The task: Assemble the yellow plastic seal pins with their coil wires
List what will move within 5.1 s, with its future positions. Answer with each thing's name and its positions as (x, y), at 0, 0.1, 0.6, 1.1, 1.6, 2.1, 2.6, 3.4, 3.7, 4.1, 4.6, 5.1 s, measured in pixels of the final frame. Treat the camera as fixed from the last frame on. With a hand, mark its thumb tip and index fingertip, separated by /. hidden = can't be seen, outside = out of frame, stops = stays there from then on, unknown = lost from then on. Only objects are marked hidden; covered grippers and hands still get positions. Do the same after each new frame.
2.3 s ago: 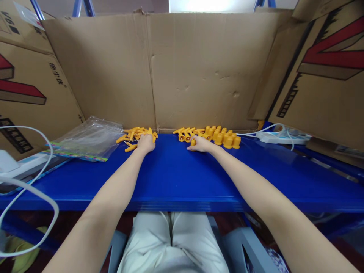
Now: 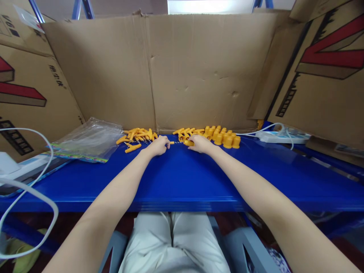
left hand: (162, 147)/(168, 149) (162, 148)/(168, 151) (163, 146)/(169, 150) (168, 146)/(173, 144) (170, 144)/(170, 138) (168, 149)/(169, 146) stops
right hand: (189, 148)/(188, 143) (189, 148)/(188, 143) (189, 146)/(186, 144) (185, 148)/(182, 145) (185, 147)/(181, 143) (184, 148)/(178, 142) (185, 144)/(184, 143) (184, 138)/(187, 144) (185, 136)/(187, 145) (186, 137)/(188, 149) (183, 140)/(186, 145) (184, 134)/(187, 148)

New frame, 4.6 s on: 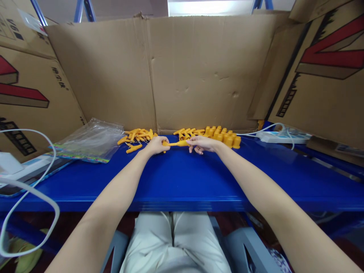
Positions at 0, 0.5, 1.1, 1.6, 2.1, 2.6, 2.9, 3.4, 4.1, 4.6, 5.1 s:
left hand: (168, 148)/(169, 146) (169, 148)/(168, 146) (172, 148)/(167, 146) (172, 148)/(167, 146) (173, 147)/(168, 145) stops
right hand: (184, 141)/(187, 145) (184, 134)/(188, 148) (186, 133)/(188, 147) (184, 148)/(183, 140) (184, 147)/(183, 143) (183, 146)/(183, 144) (181, 144)/(185, 146) (180, 144)/(183, 144) (181, 145)/(183, 144) (182, 140)/(183, 143) (186, 141)/(187, 141)

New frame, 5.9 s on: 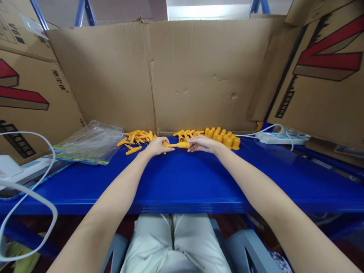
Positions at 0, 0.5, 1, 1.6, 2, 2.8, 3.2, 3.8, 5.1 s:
yellow T-handle pin with coil wire: (168, 145) (168, 146) (168, 142) (174, 126) (172, 132) stops
yellow bell-shaped plastic sleeve: (184, 145) (183, 145) (184, 141) (182, 131) (180, 134) (175, 140) stops
left hand: (175, 150)/(168, 146) (174, 150)/(168, 146) (174, 148)/(170, 140) (166, 143)/(165, 145) (166, 143)/(164, 145) (167, 145)/(166, 147) (166, 144)/(165, 146) (166, 145)/(166, 146) (141, 138)/(139, 133)
right hand: (185, 141)/(186, 143) (186, 141)/(186, 144) (186, 136)/(185, 139) (180, 131)/(178, 128) (175, 140)/(170, 139) (216, 141)/(213, 137) (225, 139)/(221, 136) (220, 137)/(219, 135) (197, 150)/(200, 148)

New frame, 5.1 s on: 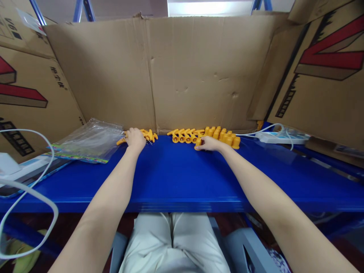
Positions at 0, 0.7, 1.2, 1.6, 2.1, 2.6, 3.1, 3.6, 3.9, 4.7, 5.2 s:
yellow T-handle pin with coil wire: hidden (150, 124) (173, 143) (179, 148) (182, 150) (183, 145) (180, 145) (180, 142) (176, 143) (172, 145) (170, 144)
yellow bell-shaped plastic sleeve: (198, 143) (198, 143) (198, 139) (200, 140) (202, 138) (198, 140) (198, 141) (197, 140) (193, 142) (187, 144) (186, 143)
left hand: (140, 137)/(138, 132) (151, 125)/(153, 124) (175, 144)/(178, 146) (178, 150)/(180, 154) (179, 151)/(184, 155) (181, 150)/(184, 152) (178, 150)/(178, 141) (178, 148)/(178, 137) (178, 147)/(174, 138) (170, 150)/(171, 144) (168, 148)/(170, 145)
right hand: (196, 149)/(200, 147) (196, 149)/(199, 147) (198, 145)/(196, 139) (205, 142)/(200, 139) (209, 140)/(203, 137) (200, 144)/(197, 140) (200, 144)/(196, 141) (198, 144)/(196, 140) (195, 146)/(192, 142) (188, 148)/(186, 142) (188, 142)/(190, 146)

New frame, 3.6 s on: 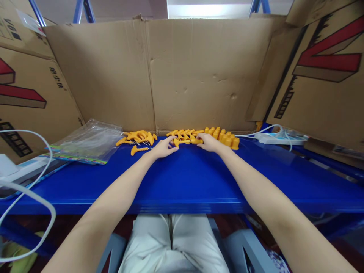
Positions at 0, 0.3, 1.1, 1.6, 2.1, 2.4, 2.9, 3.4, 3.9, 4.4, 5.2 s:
yellow T-handle pin with coil wire: (179, 143) (176, 144) (171, 146) (169, 145) stops
yellow bell-shaped plastic sleeve: (197, 141) (193, 143) (186, 145) (185, 144) stops
left hand: (178, 149)/(177, 138) (178, 148)/(174, 139) (169, 150)/(170, 145) (167, 149)/(169, 146) (168, 148)/(170, 145) (168, 147)/(169, 145) (172, 148)/(169, 144) stops
right hand: (198, 145)/(195, 141) (194, 147)/(192, 143) (187, 149)/(185, 143) (187, 143)/(189, 147) (188, 135)/(189, 150) (187, 145)/(187, 141) (187, 140)/(189, 147) (186, 140)/(190, 147) (186, 137)/(189, 147) (185, 145)/(190, 145) (184, 143)/(187, 144)

